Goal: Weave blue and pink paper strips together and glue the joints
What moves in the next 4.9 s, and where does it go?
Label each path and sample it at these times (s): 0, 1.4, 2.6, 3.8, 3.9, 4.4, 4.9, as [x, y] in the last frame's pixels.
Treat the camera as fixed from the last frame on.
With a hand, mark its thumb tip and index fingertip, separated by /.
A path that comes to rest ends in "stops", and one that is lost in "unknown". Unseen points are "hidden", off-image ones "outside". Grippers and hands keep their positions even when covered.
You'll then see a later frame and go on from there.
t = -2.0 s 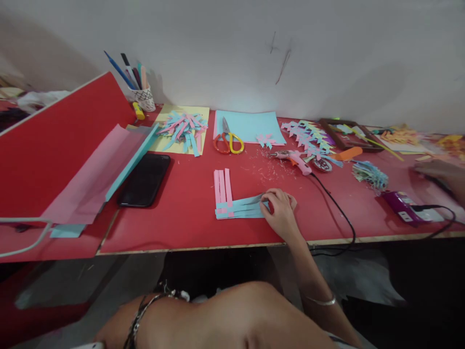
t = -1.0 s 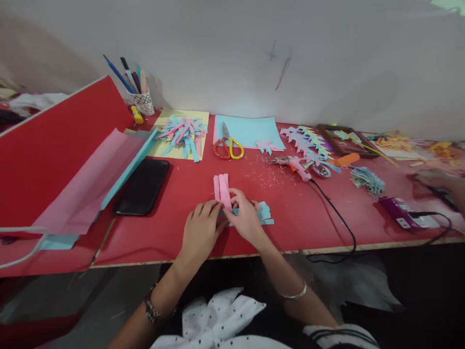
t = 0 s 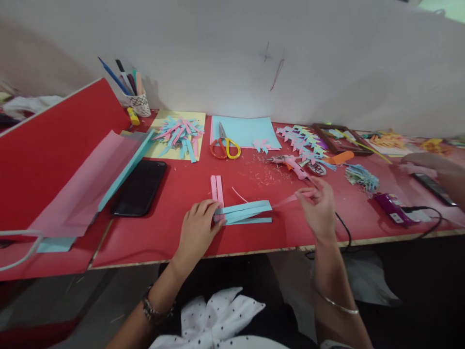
folded pink paper strip: [289, 200] [211, 162] stops
folded pink paper strip: [219, 190] [219, 190] [219, 190] [219, 190] [219, 190] [228, 192] [264, 197]
left hand: [220, 217]/[221, 206] [218, 216]/[217, 206] [215, 211]/[218, 209] [212, 211]/[213, 212] [212, 213]/[214, 210] [212, 214]/[213, 211] [215, 211]/[213, 210]
right hand: [297, 192]/[308, 179] [234, 202]/[227, 197] [229, 204]/[227, 189] [227, 221]/[228, 205] [220, 228]/[219, 212] [222, 223]/[220, 213] [262, 220]/[259, 214]

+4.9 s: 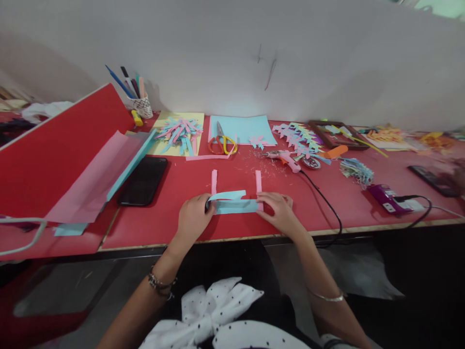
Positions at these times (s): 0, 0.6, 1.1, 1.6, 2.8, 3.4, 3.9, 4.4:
folded pink paper strip: [259, 188] [270, 182] stops
right hand: [256, 209]/[254, 204] [260, 203]/[256, 199] [242, 213]/[242, 200] [241, 213]/[245, 208] [252, 194]/[248, 187] [248, 192]/[246, 187] [246, 190]/[244, 186] [250, 192]/[252, 181]

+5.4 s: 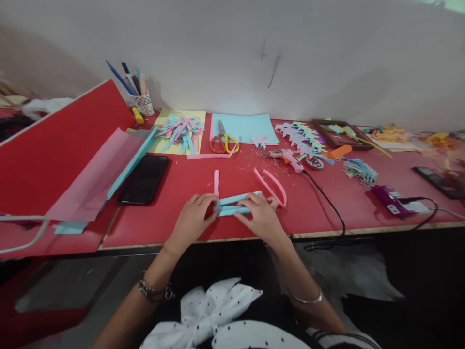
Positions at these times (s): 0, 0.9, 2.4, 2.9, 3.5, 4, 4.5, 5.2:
woven blue and pink paper strips: [231, 205] [232, 206] [226, 204] [231, 205] [228, 203] [229, 203] [230, 203] [224, 195]
left hand: [216, 208]/[218, 201] [217, 207]/[219, 199] [223, 208]/[225, 200] [218, 196]/[223, 200] [218, 203]/[221, 202] [214, 199]/[217, 201] [214, 200]/[218, 200] [225, 205]/[216, 208]
right hand: [236, 211]/[238, 208] [246, 209]/[245, 213] [228, 197]/[225, 198] [243, 202]/[238, 196] [232, 190]/[228, 193] [240, 207]/[239, 203] [246, 210]/[240, 206] [222, 194]/[218, 198]

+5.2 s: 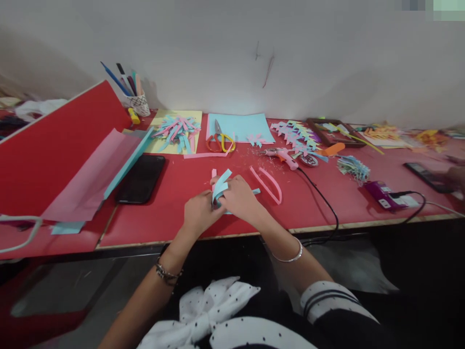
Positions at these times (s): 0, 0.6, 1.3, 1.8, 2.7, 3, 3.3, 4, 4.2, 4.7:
folded pink paper strip: [269, 182] [265, 181] [241, 176] [225, 221] [216, 233] stops
left hand: [222, 202]/[213, 206] [213, 194]/[218, 197] [212, 193]/[218, 197] [210, 192]/[215, 190] [211, 192]/[217, 191] [212, 193]/[217, 193] [212, 192]/[217, 192] [217, 194]/[217, 192] [220, 197]/[217, 195] [220, 198]/[219, 200]
right hand: [218, 192]/[214, 196] [274, 194]/[271, 196] [232, 185]/[223, 188] [219, 223]/[211, 222] [226, 212]/[221, 203] [224, 209]/[217, 201] [217, 206]/[214, 201] [218, 205]/[216, 203] stops

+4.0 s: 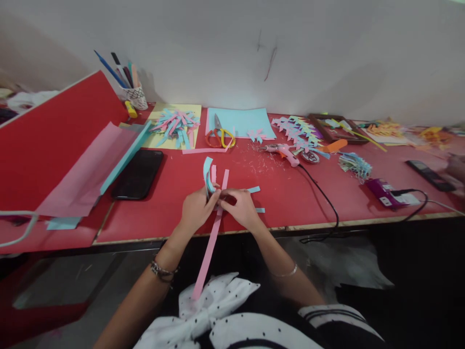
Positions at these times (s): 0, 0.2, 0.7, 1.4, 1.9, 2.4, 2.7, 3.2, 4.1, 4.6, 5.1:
woven blue and pink paper strips: [217, 195] [216, 195] [218, 195] [230, 196] [233, 202] [227, 200] [225, 194] [228, 194] [222, 194] [227, 193] [227, 193]
folded pink paper strip: [214, 230] [214, 230] [214, 230] [213, 231] [214, 231] [218, 227] [222, 221] [222, 219] [228, 217] stops
left hand: [216, 190]/[216, 188] [219, 193]/[217, 192] [219, 195]/[218, 196] [214, 207]/[221, 192] [215, 207]/[222, 198] [216, 204]/[221, 190] [216, 199]/[219, 185] stops
right hand: [217, 201]/[216, 199] [219, 200]/[214, 200] [220, 200]/[214, 198] [224, 200]/[220, 195] [265, 193]/[267, 181] [222, 209]/[218, 190] [224, 198]/[217, 189] [238, 195]/[238, 198] [224, 191]/[215, 184] [239, 190]/[237, 190] [236, 193]/[236, 191]

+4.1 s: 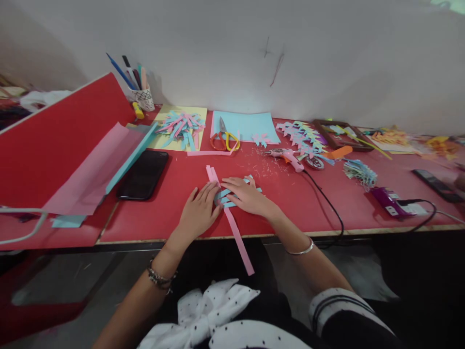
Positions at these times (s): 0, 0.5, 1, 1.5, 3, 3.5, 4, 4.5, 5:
folded pink paper strip: [231, 221] [232, 221] [232, 221] [232, 221] [227, 188] [222, 183] [222, 193] [229, 180] [229, 180]
left hand: [220, 203]/[221, 188] [219, 202]/[221, 189] [219, 202]/[221, 189] [222, 196]/[218, 194] [215, 194]/[219, 195] [215, 194]/[219, 193] [216, 196]/[220, 193] [219, 208]/[222, 199] [218, 208]/[223, 201]
right hand: [228, 195]/[219, 187] [243, 193]/[241, 194] [240, 197]/[240, 194] [221, 191]/[216, 185] [225, 199]/[230, 192] [226, 209]/[222, 203] [226, 209]/[224, 209] [237, 200]/[234, 188] [259, 182]/[265, 165]

